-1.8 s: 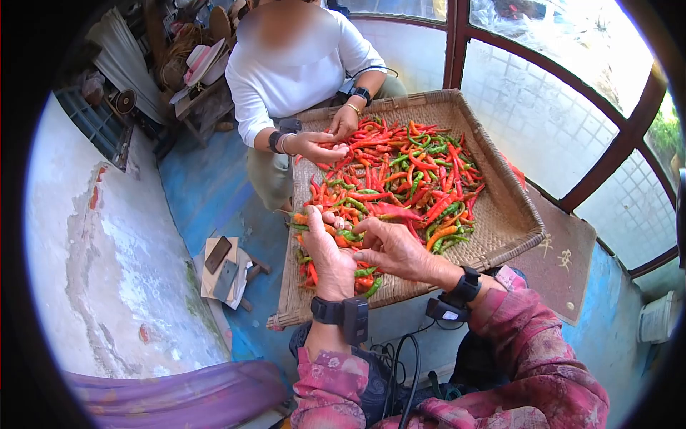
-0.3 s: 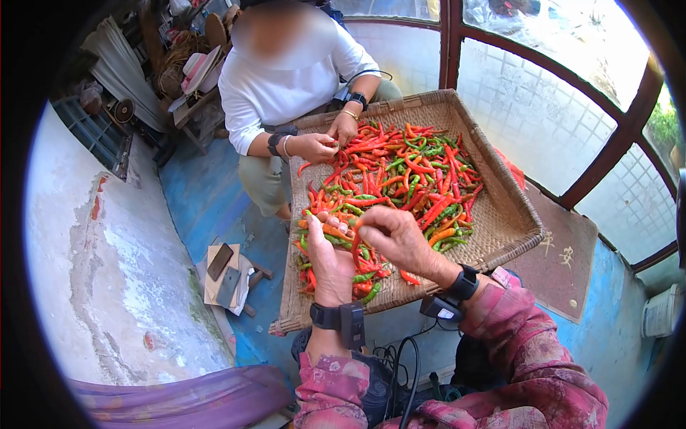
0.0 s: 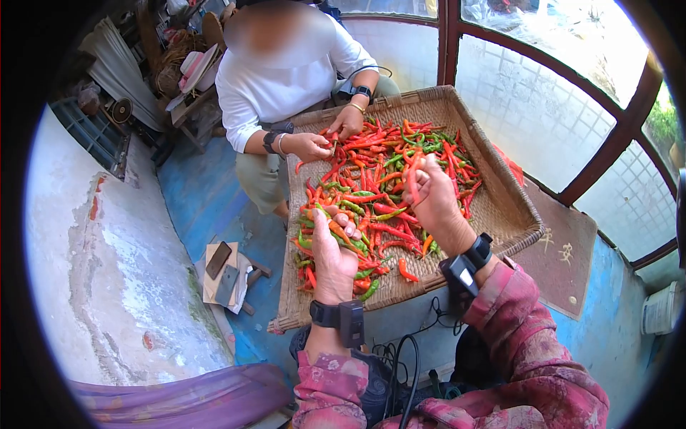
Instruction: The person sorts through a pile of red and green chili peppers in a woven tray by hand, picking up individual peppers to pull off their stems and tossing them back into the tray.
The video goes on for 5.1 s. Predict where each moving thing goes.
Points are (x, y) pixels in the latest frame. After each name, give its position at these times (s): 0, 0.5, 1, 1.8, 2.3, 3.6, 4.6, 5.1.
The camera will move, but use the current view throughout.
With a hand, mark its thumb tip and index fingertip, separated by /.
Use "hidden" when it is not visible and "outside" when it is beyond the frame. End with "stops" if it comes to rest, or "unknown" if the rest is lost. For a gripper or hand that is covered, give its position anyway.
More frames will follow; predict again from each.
orange-green chili: (339, 231) (358, 208) (379, 182) (390, 179) (390, 179) hidden hidden hidden
wrinkled green chili: hidden hidden (353, 218) (341, 221) (346, 237) hidden hidden hidden
left hand: (312, 210)/(332, 211) (339, 207)/(355, 209) (372, 210)/(378, 217) (357, 211)/(368, 215) (316, 209)/(330, 204) (311, 210)/(329, 206) (295, 209)/(307, 207) (308, 209)/(320, 208)
right hand: (431, 154)/(415, 162) (358, 240)/(361, 232) (380, 203)/(379, 213) (427, 154)/(418, 164) (356, 258)/(369, 250) (358, 250)/(360, 240) (390, 234)/(390, 227) (387, 252)/(379, 236)

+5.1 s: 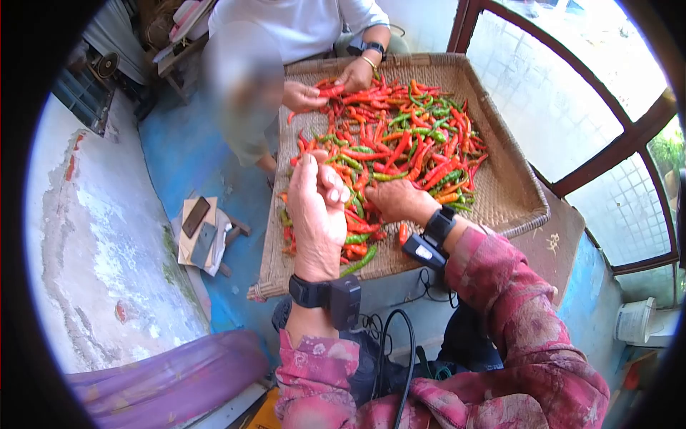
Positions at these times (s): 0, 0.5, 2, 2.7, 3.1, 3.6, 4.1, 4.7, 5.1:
tapered orange-red chili: hidden hidden (394, 178) (373, 169) (382, 168) (382, 167) (375, 168) (367, 171) (382, 172)
red chili: hidden hidden hidden hidden (401, 167) (417, 157) hidden hidden hidden
long bright red chili: hidden (400, 226) (400, 226) (400, 226) (400, 226) (400, 226) (400, 226) (418, 151) (419, 158)
left hand: (307, 157)/(321, 158) (320, 158)/(334, 157) (414, 184)/(413, 184) (398, 176)/(401, 175) (402, 179)/(410, 178) (406, 180)/(409, 184) (349, 156)/(374, 162) (398, 175)/(398, 178) (414, 180)/(411, 185)
right hand: (383, 216)/(376, 198) (414, 208)/(414, 195) (423, 157)/(415, 157) (432, 147)/(438, 148) (406, 174)/(402, 173) (410, 169)/(413, 174) (404, 223)/(401, 215) (410, 162)/(409, 169) (432, 134)/(427, 150)

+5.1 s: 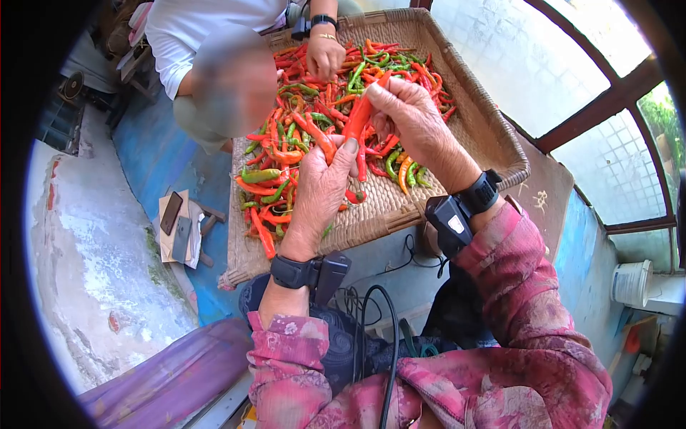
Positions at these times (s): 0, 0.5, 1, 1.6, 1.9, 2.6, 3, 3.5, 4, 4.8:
tapered orange-red chili: (319, 137) (290, 140) (282, 139) (283, 139) (316, 142) (318, 138) (246, 140) (243, 141) (216, 143) (174, 158)
deep red chili: hidden (364, 187) (351, 175) (345, 125) (351, 120) (372, 80) (422, 57) hidden hidden hidden
curved red chili: hidden hidden hidden hidden hidden hidden (334, 163) (328, 158) (324, 110) hidden
left hand: (355, 140)/(356, 147) (324, 135)/(328, 140) (319, 136)/(325, 141) (320, 136)/(325, 141) (356, 146)/(348, 149) (357, 154)/(355, 154) (282, 131)/(289, 133) (274, 127)/(282, 130) (254, 128)/(260, 127) (201, 133)/(208, 131)
right hand: (373, 86)/(370, 106) (405, 76)/(412, 62) (372, 185)/(369, 179) (355, 157)/(358, 147) (355, 141)/(344, 90) (361, 92)/(366, 109) (415, 71)/(437, 45) (347, 170)/(348, 162) (340, 124)/(353, 121) (300, 179)/(297, 164)

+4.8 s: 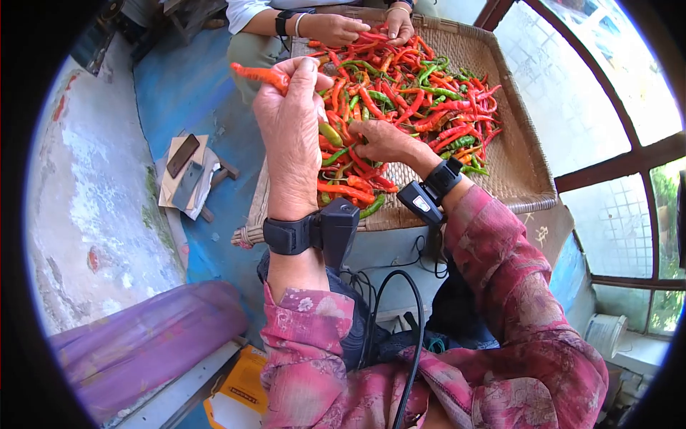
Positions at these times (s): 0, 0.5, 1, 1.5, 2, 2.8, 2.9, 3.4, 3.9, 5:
tapered orange-red chili: (263, 75) (290, 76) (340, 87) (327, 93) (313, 88) (372, 90) (377, 91) (400, 108) hidden hidden
slim orange chili: hidden (378, 126) (367, 105) (366, 138) (365, 157) (400, 167) stops
left hand: (311, 60)/(314, 63) (334, 64)/(337, 71) (386, 101)/(381, 105) (362, 78)/(372, 95) (360, 80)/(363, 90) (399, 94)/(407, 101) (402, 95)/(414, 105) (345, 89)/(361, 97) (311, 121)/(289, 121) (350, 114)/(359, 94)
right hand: (354, 151)/(353, 136) (382, 152)/(382, 144) (373, 159)/(376, 143) (379, 177)/(389, 153) (384, 193)/(374, 186) (390, 141)/(389, 131) (386, 143)/(385, 129) (420, 141)/(425, 136) (438, 101)/(428, 104) (400, 135)/(400, 130)

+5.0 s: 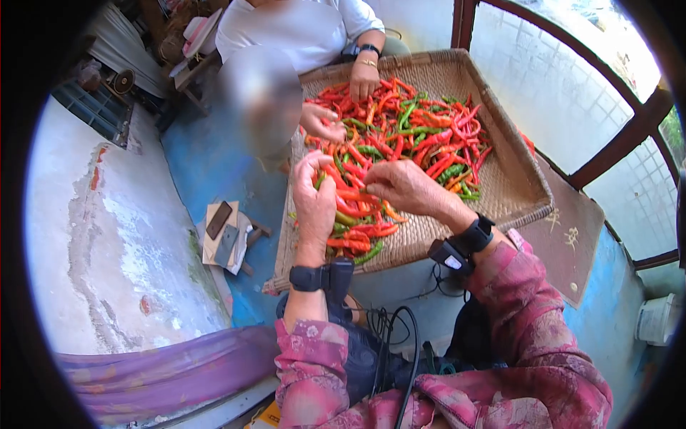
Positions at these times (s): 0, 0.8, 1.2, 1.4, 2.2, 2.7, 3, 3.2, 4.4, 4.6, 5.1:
curved green chili: hidden (359, 203) (367, 159) (362, 149) (316, 152) (345, 148) hidden hidden hidden hidden hidden
thick olive-green chili: hidden hidden hidden hidden (348, 177) (370, 179) (372, 153) (385, 145) (491, 157) stops
plump red chili: hidden (327, 185) (360, 201) (357, 200) (347, 198) (367, 204) (360, 201) (360, 199) (356, 187) (365, 156) (440, 103)
long orange-red chili: hidden (336, 206) (360, 225) (360, 228) (360, 222) (370, 231) (363, 229) (368, 239) (363, 223) (358, 221) (349, 222)
left hand: (326, 180)/(329, 163) (313, 166)/(298, 151) (355, 159)/(360, 154) (368, 159)/(370, 160) (328, 149)/(341, 153) (352, 151)/(374, 161) (343, 151)/(364, 164) (385, 170)/(386, 174) (341, 153)/(355, 155) (331, 154)/(338, 149) (323, 151)/(337, 153)
right hand: (371, 188)/(372, 183) (382, 219)/(382, 209) (366, 183)/(370, 181) (361, 183)/(366, 180) (386, 160)/(394, 173) (377, 186)/(384, 179) (381, 180)/(387, 173) (384, 166)/(382, 169) (366, 201)/(370, 197) (380, 163)/(377, 167) (441, 114)/(447, 103)

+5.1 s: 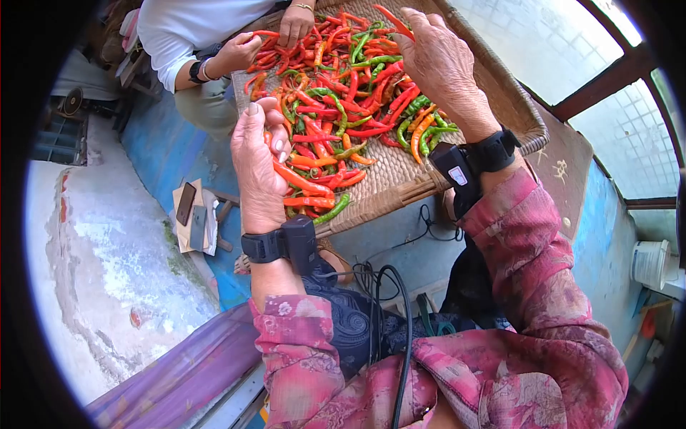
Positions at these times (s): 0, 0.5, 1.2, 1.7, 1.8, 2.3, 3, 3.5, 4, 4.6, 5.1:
long orange-red chili: (299, 180) (290, 185) (297, 158) (362, 46) (393, 35) hidden hidden hidden hidden hidden hidden
small yellow-green chili: hidden hidden hidden hidden hidden hidden hidden (317, 136) (363, 66) hidden hidden
left hand: (252, 104)/(271, 102) (253, 104)/(259, 94) (267, 108)/(269, 95) (304, 129)/(296, 114) (337, 181)/(323, 140) (301, 129)/(300, 123) (326, 158)/(318, 149) (302, 137)/(303, 135) (294, 136)/(293, 125) (332, 129)/(328, 122) (289, 181)/(275, 157)
right hand: (397, 34)/(404, 21) (312, 167)/(310, 155) (319, 139)/(326, 132) (383, 67)/(389, 62) (403, 53)/(406, 44) (313, 158)/(318, 143) (374, 36)/(372, 49) (326, 130)/(332, 114) (371, 58)/(383, 57) (341, 130)/(340, 121) (429, 27)/(432, 19)

